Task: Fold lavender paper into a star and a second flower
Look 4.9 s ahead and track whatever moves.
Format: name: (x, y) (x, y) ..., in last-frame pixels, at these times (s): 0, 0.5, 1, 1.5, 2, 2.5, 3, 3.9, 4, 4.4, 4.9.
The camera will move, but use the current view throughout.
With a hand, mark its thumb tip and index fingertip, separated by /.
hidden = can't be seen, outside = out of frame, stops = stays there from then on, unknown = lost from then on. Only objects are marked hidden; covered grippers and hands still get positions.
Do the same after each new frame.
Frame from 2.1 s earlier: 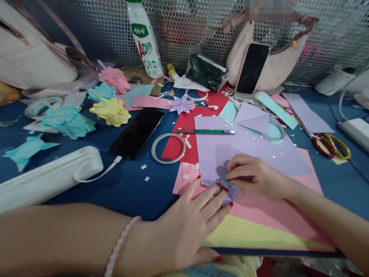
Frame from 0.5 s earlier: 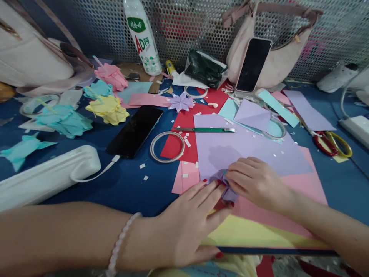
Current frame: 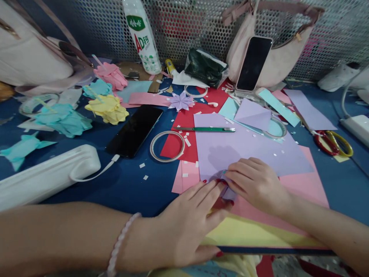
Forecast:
small lavender origami piece with folded flaps: (225, 187) (225, 186) (226, 187) (227, 188) (227, 187) (226, 188) (226, 188) (229, 191) (229, 189) (228, 178) (226, 178)
left hand: (222, 252)/(229, 206) (222, 250)/(229, 202) (222, 250)/(230, 202) (220, 249)/(230, 202) (220, 250)/(230, 202) (220, 252)/(232, 202) (219, 266)/(227, 196) (219, 263)/(219, 190) (222, 243)/(220, 190) (221, 203)/(220, 188) (218, 191)/(219, 179)
right hand: (228, 176)/(228, 181) (235, 187)/(223, 178) (237, 190)/(221, 179) (238, 184)/(221, 177) (237, 180)/(220, 175) (239, 207)/(220, 177) (243, 224)/(223, 177) (242, 227)/(222, 175) (241, 221)/(222, 174) (234, 196)/(218, 163) (233, 186)/(218, 163)

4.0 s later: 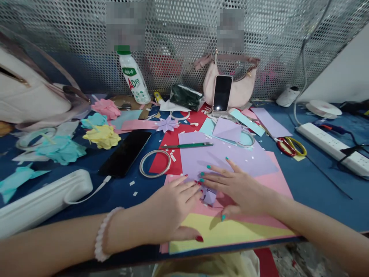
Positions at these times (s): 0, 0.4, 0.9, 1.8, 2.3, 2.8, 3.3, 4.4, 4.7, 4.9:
small lavender origami piece with folded flaps: (208, 194) (207, 184) (205, 184) (205, 183) (206, 182) (204, 182) (203, 184) stops
left hand: (203, 242)/(202, 196) (200, 205)/(201, 194) (198, 196)/(200, 187) (197, 197)/(203, 190) (198, 199)/(203, 194) (199, 202)/(203, 195) (202, 216)/(204, 200) (197, 200)/(205, 193) (195, 194)/(206, 196) (196, 200)/(204, 199)
right hand: (218, 220)/(201, 181) (213, 200)/(198, 173) (212, 191)/(199, 173) (211, 186)/(206, 182) (214, 184)/(208, 179) (216, 184)/(212, 186) (214, 185)/(212, 188) (213, 178)/(210, 181) stops

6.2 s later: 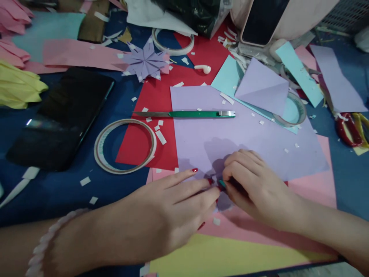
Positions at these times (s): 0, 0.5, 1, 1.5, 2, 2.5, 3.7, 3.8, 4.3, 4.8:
small lavender origami piece with folded flaps: (220, 190) (222, 187) (221, 191) (219, 183) (219, 183) (217, 181) (223, 186) (223, 190) (224, 205) (222, 205)
left hand: (203, 220)/(206, 214) (206, 228)/(217, 208) (205, 232)/(220, 209) (204, 232)/(215, 206) (203, 230)/(214, 203) (204, 232)/(219, 206) (203, 236)/(223, 211) (203, 238)/(222, 216) (202, 244)/(220, 225) (203, 230)/(217, 207)
right hand: (227, 177)/(226, 185) (233, 173)/(232, 180) (231, 177)/(227, 181) (232, 186)/(228, 194) (243, 207)/(235, 201) (241, 203)/(237, 198) (242, 204)/(246, 205) (242, 212)/(241, 209) (245, 218)/(236, 203) (239, 210)/(231, 200)

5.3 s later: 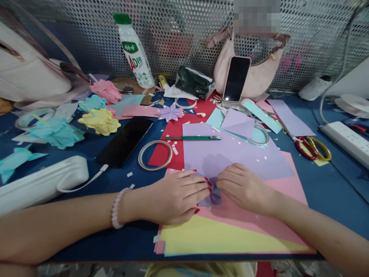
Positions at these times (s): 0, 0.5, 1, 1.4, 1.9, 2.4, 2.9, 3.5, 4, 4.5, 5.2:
left hand: (199, 208)/(210, 195) (201, 201)/(210, 195) (200, 200)/(208, 196) (199, 196)/(210, 194) (199, 197)/(209, 195) (194, 195)/(208, 195) (194, 192)/(211, 190) (199, 202)/(210, 193) (199, 200)/(206, 200) (199, 199)/(207, 197) (197, 201)/(206, 201)
right hand: (222, 186)/(219, 190) (220, 182)/(217, 189) (218, 179)/(217, 187) (216, 177)/(216, 185) (217, 179)/(216, 185) (219, 179)/(217, 184) (224, 176)/(218, 178) (218, 179)/(214, 179) (221, 183)/(220, 186) (219, 181)/(217, 188) (223, 185)/(215, 189)

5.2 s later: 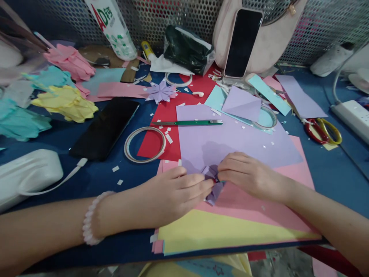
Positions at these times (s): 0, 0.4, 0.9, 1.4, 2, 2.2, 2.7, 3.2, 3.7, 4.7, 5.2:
left hand: (197, 196)/(207, 194) (196, 191)/(208, 190) (198, 199)/(205, 195) (198, 199)/(200, 201) (199, 205)/(204, 201) (200, 206)/(204, 203) (198, 206)/(206, 204) (199, 206)/(208, 203) (200, 208)/(207, 204) (202, 206)/(209, 203) (201, 208)/(209, 203)
right hand: (227, 178)/(217, 182) (227, 179)/(219, 184) (225, 189)/(219, 189) (225, 189)/(219, 191) (223, 193)/(221, 194) (224, 193)/(220, 194) (224, 194)/(219, 196) (232, 195)/(228, 197) (230, 203)/(231, 205) (231, 200)/(230, 203) (230, 192)/(228, 197)

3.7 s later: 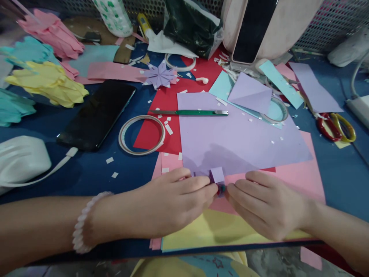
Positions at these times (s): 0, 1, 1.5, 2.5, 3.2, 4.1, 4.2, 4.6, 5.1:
left hand: (202, 206)/(208, 200) (203, 203)/(211, 199) (203, 205)/(211, 199) (199, 202)/(210, 199) (201, 204)/(210, 200) (204, 208)/(215, 201) (204, 206)/(216, 200) (198, 195)/(210, 194) (197, 192)/(208, 193)
right hand: (235, 202)/(234, 203) (237, 199)/(234, 201) (235, 191)/(232, 195) (237, 189)/(234, 193) (234, 187)/(228, 190) (236, 200)/(241, 204) (234, 199)/(237, 201) (231, 199)/(231, 194) (228, 200)/(229, 200)

